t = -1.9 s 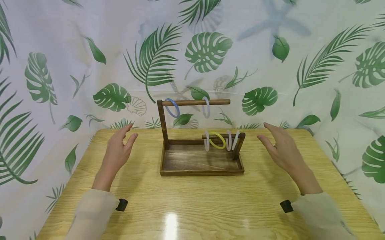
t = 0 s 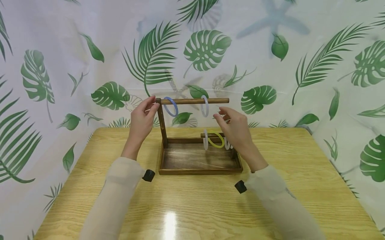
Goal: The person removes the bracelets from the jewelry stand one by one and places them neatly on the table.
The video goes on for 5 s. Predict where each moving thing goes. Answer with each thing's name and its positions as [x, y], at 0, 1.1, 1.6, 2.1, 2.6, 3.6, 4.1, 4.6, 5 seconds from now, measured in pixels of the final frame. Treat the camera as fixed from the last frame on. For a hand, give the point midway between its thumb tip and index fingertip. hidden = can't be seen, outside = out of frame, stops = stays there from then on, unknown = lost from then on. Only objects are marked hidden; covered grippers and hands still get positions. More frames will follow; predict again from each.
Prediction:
pale lavender bangle: [205, 106] [206, 106] [205, 106] [205, 106] [206, 107] [211, 107] [214, 107] [217, 108] [219, 107]
right hand: [220, 112] [209, 110] [210, 110] [211, 110] [213, 110] [218, 110] [221, 110] [224, 110] [225, 110]

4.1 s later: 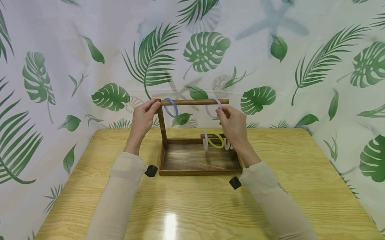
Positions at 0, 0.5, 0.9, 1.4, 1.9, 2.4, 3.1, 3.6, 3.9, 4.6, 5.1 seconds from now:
pale lavender bangle: [214, 108] [217, 108] [219, 108] [222, 109] [224, 108] [228, 109] [246, 114] [255, 121] [260, 125] [266, 137] [263, 149]
right hand: [221, 111] [223, 111] [225, 111] [228, 111] [230, 111] [236, 111] [252, 115] [261, 121] [266, 125] [270, 137] [269, 148]

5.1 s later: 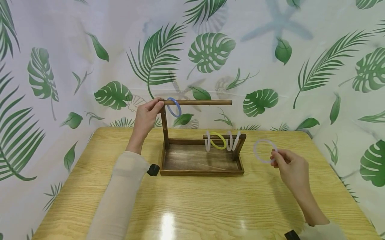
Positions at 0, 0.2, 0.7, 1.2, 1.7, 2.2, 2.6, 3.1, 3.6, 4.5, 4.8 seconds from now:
pale lavender bangle: [265, 151] [264, 155] [259, 164] [253, 171] [246, 175] [238, 180] [233, 182] [226, 186] [224, 189] stops
right hand: [271, 150] [270, 153] [266, 161] [260, 167] [253, 170] [247, 173] [241, 175] [234, 178] [232, 181] stops

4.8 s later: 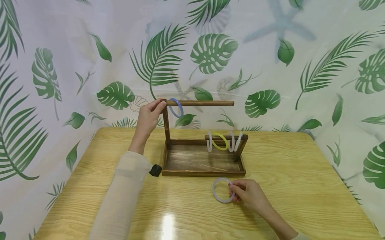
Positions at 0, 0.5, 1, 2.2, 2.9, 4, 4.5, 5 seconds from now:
right hand: [232, 183] [231, 182] [231, 179] [234, 177] [239, 163] [228, 131] [214, 122] [203, 118]

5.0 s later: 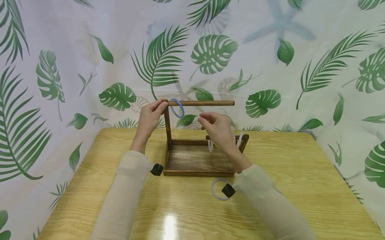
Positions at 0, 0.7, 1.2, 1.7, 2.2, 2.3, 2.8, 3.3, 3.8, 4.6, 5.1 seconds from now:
blue bangle: [177, 108] [177, 108] [177, 108] [177, 108] [178, 109] [178, 109] [183, 109] [189, 109] [194, 110] [205, 110] [210, 110]
right hand: [204, 118] [192, 114] [188, 112] [186, 112] [187, 113] [187, 113] [191, 115] [197, 114] [202, 114] [214, 114] [219, 114]

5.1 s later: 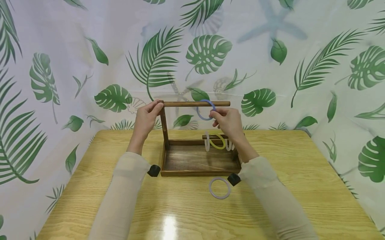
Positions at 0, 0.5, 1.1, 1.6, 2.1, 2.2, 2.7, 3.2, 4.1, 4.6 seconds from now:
blue bangle: [206, 110] [211, 110] [218, 110] [222, 110] [227, 110] [228, 110] [247, 112] [260, 121] [276, 134] [281, 142]
right hand: [215, 113] [220, 113] [226, 113] [230, 113] [235, 113] [236, 113] [254, 114] [266, 121] [282, 135] [286, 141]

